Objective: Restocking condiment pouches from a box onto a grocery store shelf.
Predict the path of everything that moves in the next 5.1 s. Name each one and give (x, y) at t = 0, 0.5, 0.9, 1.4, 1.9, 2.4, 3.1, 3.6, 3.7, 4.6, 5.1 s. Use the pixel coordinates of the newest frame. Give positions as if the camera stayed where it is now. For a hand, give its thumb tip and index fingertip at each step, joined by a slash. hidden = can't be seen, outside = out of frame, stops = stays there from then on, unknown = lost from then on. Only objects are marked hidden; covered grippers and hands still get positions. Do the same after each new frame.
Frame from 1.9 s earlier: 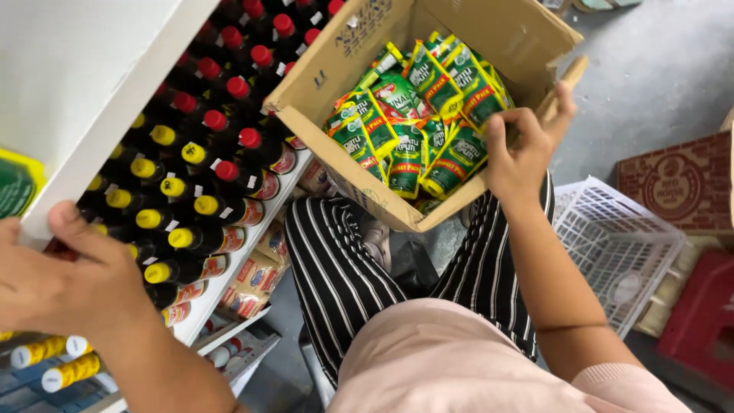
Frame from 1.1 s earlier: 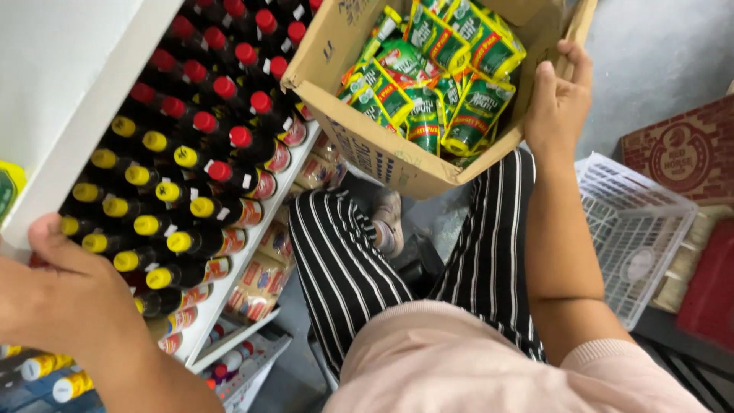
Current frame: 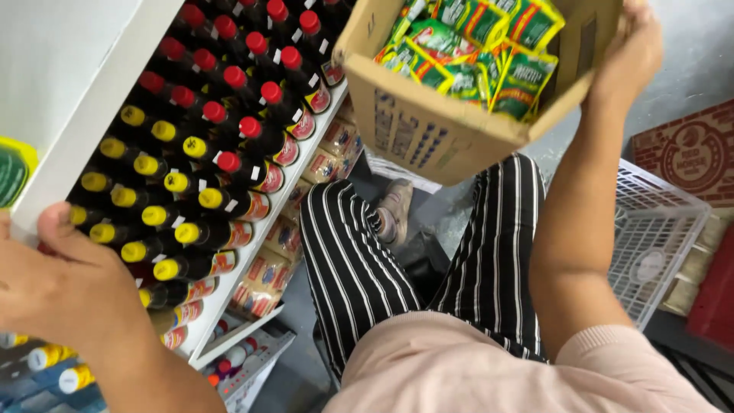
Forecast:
Nature's Spring cardboard box of pouches: (473, 69) (452, 125) (445, 86) (497, 61) (457, 55) (460, 61) (453, 22) (457, 26) (454, 34) (430, 37) (432, 75)
green Datu Puti vinegar pouch: (399, 67) (399, 67) (399, 67) (399, 67) (399, 67) (399, 67) (399, 67) (399, 67) (399, 67) (399, 67) (355, 87)
black stool: (424, 264) (424, 264) (424, 264) (424, 264) (424, 264) (424, 264) (423, 276) (430, 264) (422, 256) (422, 232) (422, 232)
left hand: (63, 232)/(12, 228) (83, 210)/(28, 205) (385, 147)/(309, 110) (415, 51)/outside (391, 24)/outside (414, 208)/(407, 204) (446, 290)/(441, 295) (454, 279)/(449, 280) (455, 270)/(450, 271) (375, 214)/(373, 206) (326, 219)/(324, 203)
right hand: (645, 17)/(622, 12) (582, 163)/(583, 126) (606, 98)/(594, 61) (639, 78)/(613, 54) outside/(557, 13) outside/(570, 26) (509, 64)/(526, 79) (466, 163)/(489, 162) (461, 167)/(482, 164) (443, 151)/(454, 144) (352, 82)/(370, 81)

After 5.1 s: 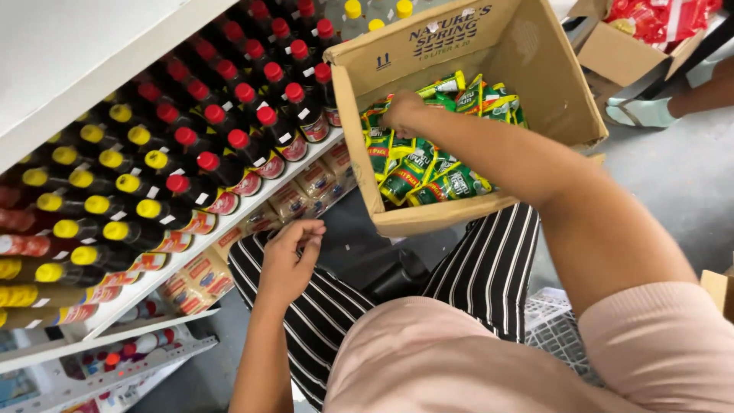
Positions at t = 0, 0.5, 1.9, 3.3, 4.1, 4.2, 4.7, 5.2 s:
green Datu Puti vinegar pouch: (381, 132) (377, 99) outside outside outside stops
left hand: (313, 239)/(317, 223) (282, 212)/(284, 203) (33, 28)/(30, 47) (58, 45)/(57, 66) (101, 34)/(108, 56) (253, 53)/(248, 66) (437, 152)/(419, 136) (414, 148)/(408, 144)
right hand: (380, 127)/(396, 131) (386, 95)/(388, 87) outside outside (346, 70)/(342, 18) (379, 84)/(382, 46) (414, 72)/(423, 49) (421, 69)/(434, 56)

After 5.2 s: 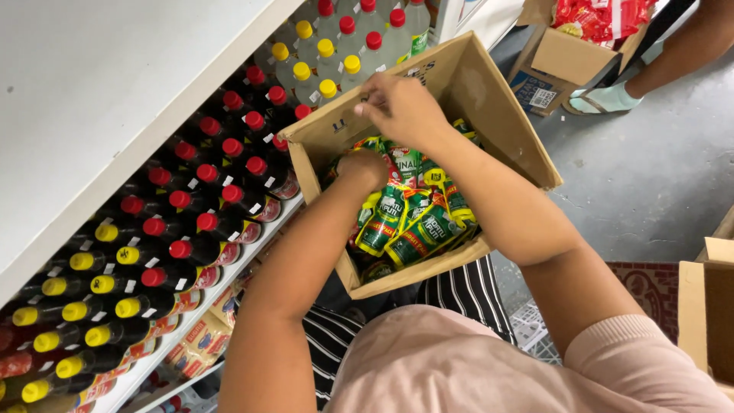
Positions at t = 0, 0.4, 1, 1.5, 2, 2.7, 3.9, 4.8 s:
green Datu Puti vinegar pouch: hidden (379, 140) (301, 174) (222, 200) (91, 191) outside outside outside
left hand: (376, 172)/(372, 168) (378, 155)/(366, 165) (249, 127)/(238, 128) (147, 158)/(166, 175) outside outside outside/(9, 181) outside
right hand: (357, 109)/(368, 93) (369, 106)/(398, 128) (311, 115)/(292, 139) (231, 148)/(217, 174) (150, 230)/(136, 200) outside outside outside

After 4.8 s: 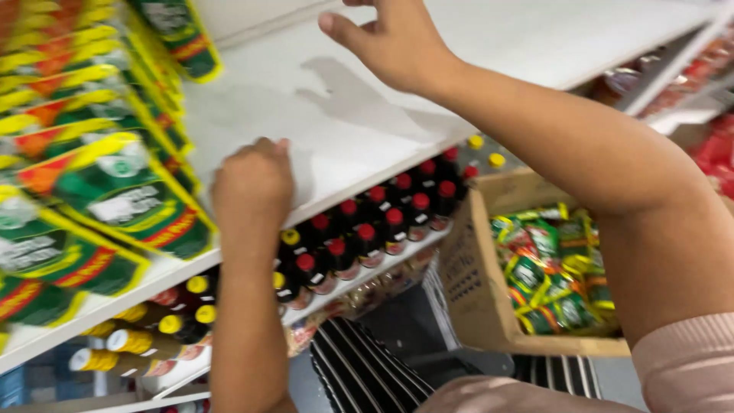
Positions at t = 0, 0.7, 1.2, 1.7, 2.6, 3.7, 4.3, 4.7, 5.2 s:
green Datu Puti vinegar pouch: hidden hidden hidden (479, 257) (556, 210) (496, 205) (280, 48) (185, 19) (173, 35)
left hand: (285, 144)/(271, 162) (514, 218)/(509, 210) (511, 224)/(510, 214) (497, 222)/(495, 214) (555, 170)/(530, 182) (465, 163)/(451, 177) (268, 151)/(246, 161) (277, 145)/(258, 160) (279, 144)/(262, 162)
right hand: (324, 27)/outside (540, 198)/(541, 184) (543, 199)/(544, 190) (564, 205)/(556, 177) (558, 197)/(530, 199) (501, 236)/(492, 213) (298, 91)/(291, 75) (204, 53)/(199, 39) (189, 60)/(196, 49)

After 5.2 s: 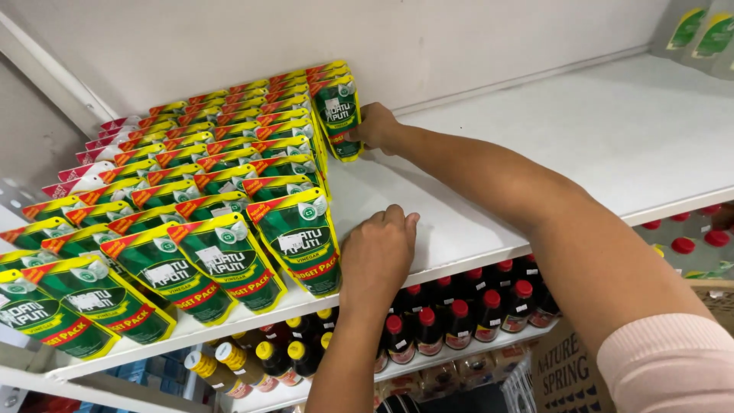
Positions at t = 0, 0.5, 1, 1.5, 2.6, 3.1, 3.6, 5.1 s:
green Datu Puti vinegar pouch: (338, 117) (338, 113) (356, 130) stops
green Datu Puti vinegar pouch: outside outside outside outside (608, 405) (722, 336) (714, 343) (576, 266)
left hand: (414, 216)/(395, 228) (415, 214)/(396, 227) (407, 215)/(387, 223) (664, 300)/(632, 298) (633, 368)/(636, 369) (693, 319)/(694, 309) (718, 304)/(668, 294) (435, 222)/(412, 244)
right hand: (344, 136)/(350, 127) (346, 136)/(361, 113) (467, 195)/(477, 145) (679, 352)/(666, 307) (691, 335)/(690, 302) (698, 349)/(682, 302) (693, 318)/(678, 316) (568, 306)/(556, 279)

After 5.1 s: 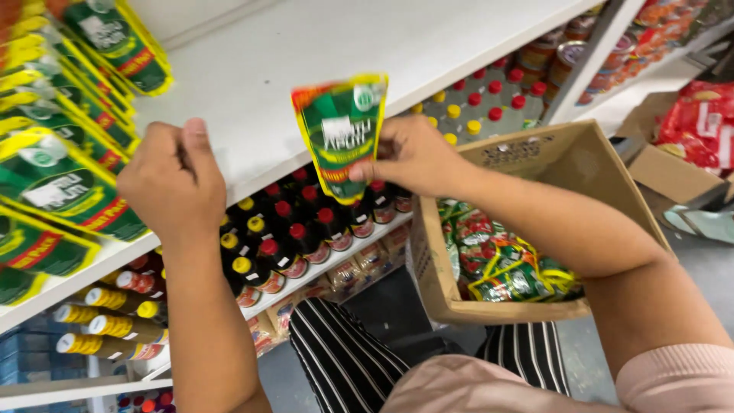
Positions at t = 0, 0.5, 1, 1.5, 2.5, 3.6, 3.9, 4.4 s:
green Datu Puti vinegar pouch: (343, 135) (167, 28) (148, 32) (143, 37) (118, 34) hidden hidden hidden
left hand: (198, 121)/(192, 153) (247, 136)/(227, 146) (256, 134)/(236, 143) (260, 135)/(239, 146) (249, 135)/(230, 144) (533, 211)/(538, 198) (525, 228)/(542, 209) (517, 213)/(528, 209)
right hand: (353, 176)/(346, 156) (191, 62)/(185, 50) (166, 57)/(168, 51) (160, 64)/(175, 55) (211, 56)/(216, 34) (550, 142)/(548, 142) stops

